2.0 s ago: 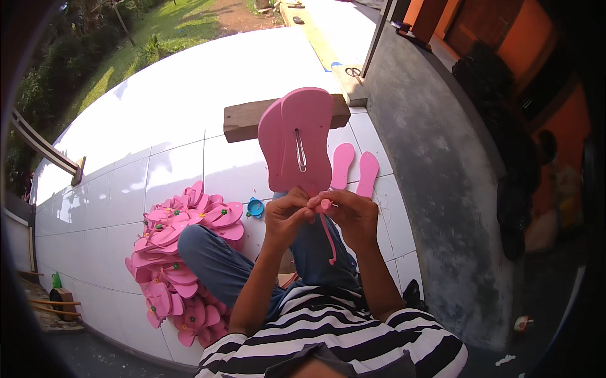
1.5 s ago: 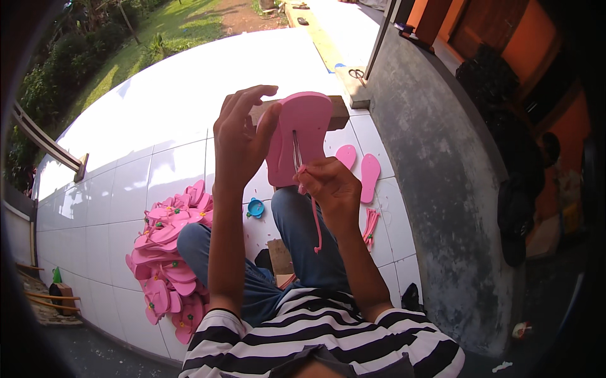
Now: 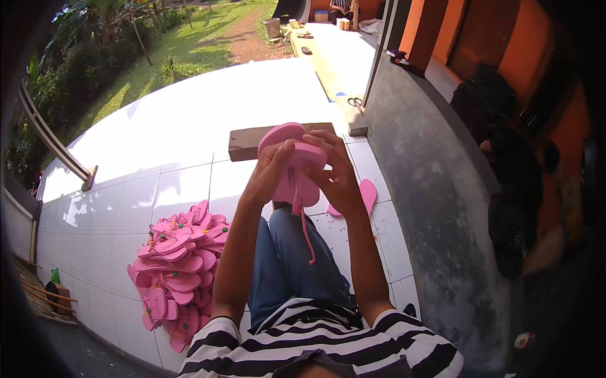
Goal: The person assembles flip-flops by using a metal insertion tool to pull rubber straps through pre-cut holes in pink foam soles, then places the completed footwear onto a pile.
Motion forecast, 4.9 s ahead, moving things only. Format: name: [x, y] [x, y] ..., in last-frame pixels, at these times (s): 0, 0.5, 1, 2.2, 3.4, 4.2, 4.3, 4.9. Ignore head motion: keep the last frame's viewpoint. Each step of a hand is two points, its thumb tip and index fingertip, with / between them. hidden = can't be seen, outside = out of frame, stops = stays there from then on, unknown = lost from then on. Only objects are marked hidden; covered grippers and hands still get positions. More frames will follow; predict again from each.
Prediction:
pink foam flip-flop sole: [298, 172] [298, 190] [322, 257] [286, 210] [278, 157] stops
pink strap with green flower: [303, 222] [299, 247] [306, 302] hidden [287, 234] [300, 218] [299, 216] [293, 187]
left hand: [286, 138]/[306, 151] [296, 151]/[310, 165] [317, 233]/[327, 232] [299, 228]/[277, 211] [280, 165]/[244, 144] [311, 227]/[308, 223] [311, 224]/[308, 220] [257, 145]/[248, 130]
right hand: [300, 169]/[305, 137] [293, 168]/[293, 156] [314, 246]/[315, 230] [301, 220]/[300, 203] [288, 194]/[303, 186] [327, 211]/[319, 212] [318, 204]/[309, 205] [302, 178]/[295, 202]

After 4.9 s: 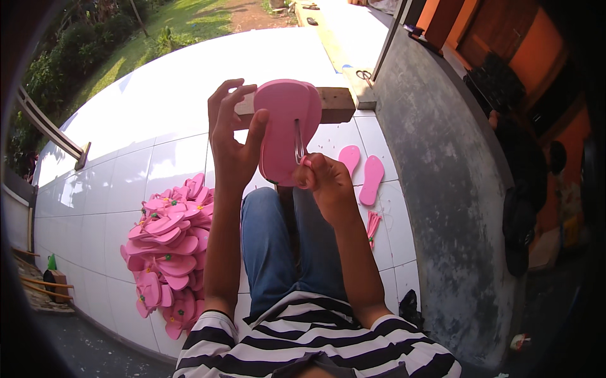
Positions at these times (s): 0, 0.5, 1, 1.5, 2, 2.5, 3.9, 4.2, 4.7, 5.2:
pink foam flip-flop sole: [283, 132] [284, 133] [285, 138] [290, 141] [289, 141] [292, 143] [292, 142] [292, 155] [297, 174] [312, 244]
pink strap with green flower: [305, 164] [306, 166] [305, 171] [309, 170] [308, 173] [312, 172] [311, 178] [314, 184] [318, 222] [321, 258]
left hand: [263, 112]/[253, 93] [286, 105]/[280, 90] [286, 116]/[282, 100] [288, 117]/[281, 108] [282, 118]/[281, 104] [291, 121]/[285, 104] [299, 110]/[290, 100] [298, 125]/[287, 119] [301, 149]/[284, 142] [311, 213]/[296, 200]
right hand: [316, 153]/[306, 182] [314, 155]/[302, 175] [309, 164]/[300, 183] [312, 155]/[303, 175] [308, 165]/[306, 177] [318, 166]/[314, 186] [312, 141]/[307, 163] [314, 151]/[312, 163] [326, 154]/[303, 149] [322, 245]/[321, 221]

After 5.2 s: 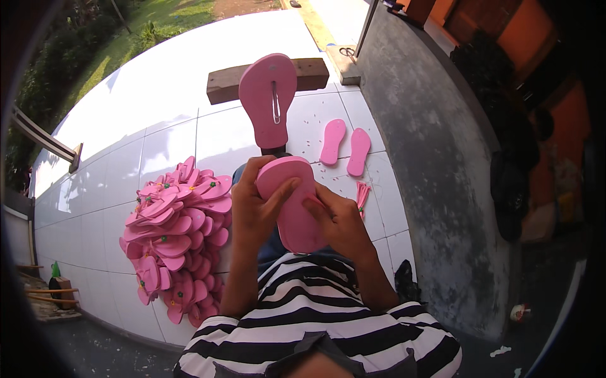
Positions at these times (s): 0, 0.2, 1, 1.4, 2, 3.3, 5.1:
pink foam flip-flop sole: [294, 205] [295, 196] [333, 183] stops
pink foam flip-flop sole: [268, 99] [268, 99] [268, 99] [268, 99] [268, 99] [276, 111] [307, 160]
pink strap with green flower: [306, 222] [309, 235] [343, 204] stops
pink strap with yellow flower: hidden hidden hidden [259, 196] [307, 156] [299, 134] hidden
left hand: [290, 172]/[276, 163] [272, 162]/[266, 159] [286, 230]/[285, 228] [264, 190]/[261, 186] [274, 150]/[270, 145] [276, 99]/[273, 90] [268, 176]/[261, 152]
right hand: [304, 205]/[303, 183] [320, 213]/[313, 206] [351, 214]/[359, 210] [325, 181]/[323, 176] [303, 132]/[293, 126] [292, 95]/[286, 89] [305, 169]/[310, 150]

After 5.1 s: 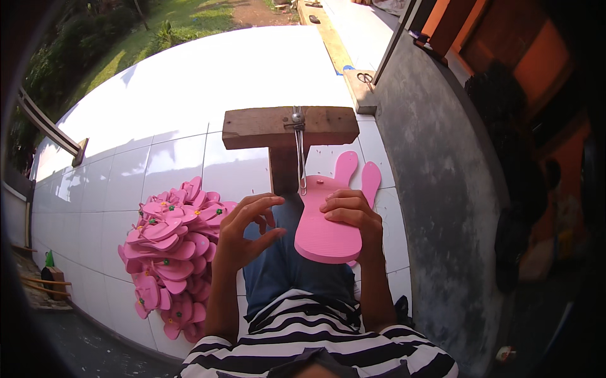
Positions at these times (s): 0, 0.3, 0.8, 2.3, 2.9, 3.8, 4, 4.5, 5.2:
pink foam flip-flop sole: [327, 220] [317, 204] [320, 206] [313, 150] [313, 150] [313, 150] [313, 150] [313, 150] [313, 140]
pink strap with yellow flower: hidden hidden hidden [317, 223] [310, 231] [305, 228] [306, 229] [308, 220] [309, 210]
left hand: [284, 228]/[278, 205] [300, 212]/[295, 196] [301, 211]/[296, 197] [308, 238]/[314, 227] [302, 234]/[300, 230] [299, 227]/[298, 229] [301, 222]/[300, 226] [279, 139]/[279, 125] [311, 119]/[302, 113]
right hand: [323, 228]/[331, 212] [312, 215]/[324, 195] [309, 220]/[327, 194] [310, 257]/[316, 233] [333, 257]/[334, 240] [317, 251]/[308, 217] [310, 236]/[305, 216] [316, 191]/[321, 181] [309, 182]/[310, 176]

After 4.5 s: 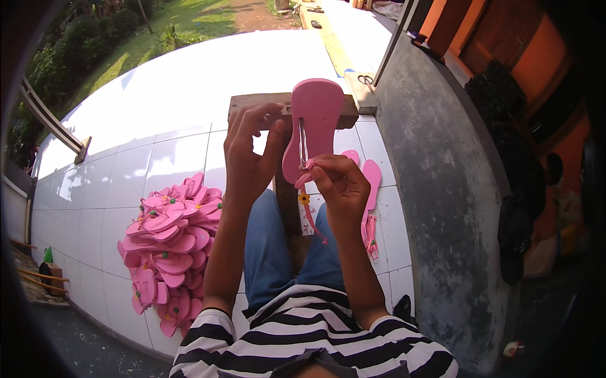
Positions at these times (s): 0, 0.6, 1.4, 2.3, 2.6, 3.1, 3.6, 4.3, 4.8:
pink foam flip-flop sole: [312, 130] [310, 126] [308, 125] [315, 155] [310, 173] [304, 216] [280, 214] [287, 188] [290, 171]
pink strap with yellow flower: [306, 201] [307, 193] [311, 186] [305, 214] [299, 244] [318, 273] [282, 239] [273, 241] [264, 243]
left hand: [277, 122]/[276, 109] [308, 105]/[299, 101] [299, 103]/[292, 99] [299, 130]/[318, 133] [295, 132]/[315, 141] [300, 197]/[299, 185] [268, 185]/[266, 174] [302, 208]/[275, 185] [304, 163]/[269, 132]
right hand: [313, 172]/[317, 162] [306, 165]/[307, 160] [305, 161]/[308, 153] [307, 150]/[304, 122] [306, 152]/[303, 134] [301, 230]/[314, 215] [284, 250]/[292, 247] [307, 195]/[318, 176] [299, 186]/[309, 173]

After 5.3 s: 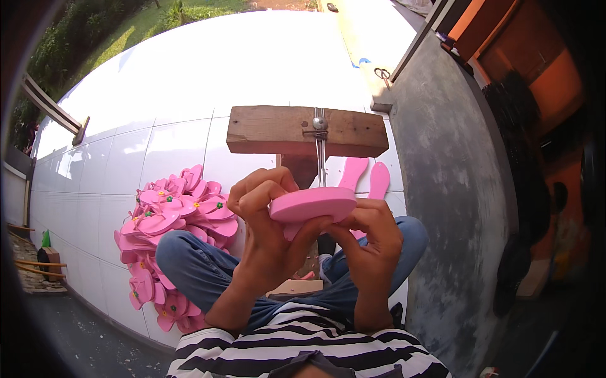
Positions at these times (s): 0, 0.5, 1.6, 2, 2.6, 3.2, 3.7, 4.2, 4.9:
pink foam flip-flop sole: [310, 210] [302, 145] [304, 157] [304, 157] [301, 156] [303, 155] [300, 157] [298, 181] [295, 306]
pink strap with yellow flower: [288, 250] [301, 219] [324, 212] [334, 199] [305, 216] [308, 217] [300, 218] [300, 224] [306, 339]
left hand: [327, 221]/[284, 190] [305, 135]/[272, 107] [317, 222]/[315, 218] [329, 227]/[328, 220] [304, 135]/[291, 114] [307, 131]/[297, 117] [303, 134]/[298, 121] [298, 173]/[296, 155] [289, 338]/[283, 300]
right hand: [327, 226]/[340, 214] [311, 164]/[330, 157] [335, 219]/[356, 215] [336, 206]/[336, 194] [317, 206]/[309, 208] [332, 212]/[321, 214] [330, 204]/[325, 210] [326, 199]/[326, 198] [324, 324]/[320, 302]

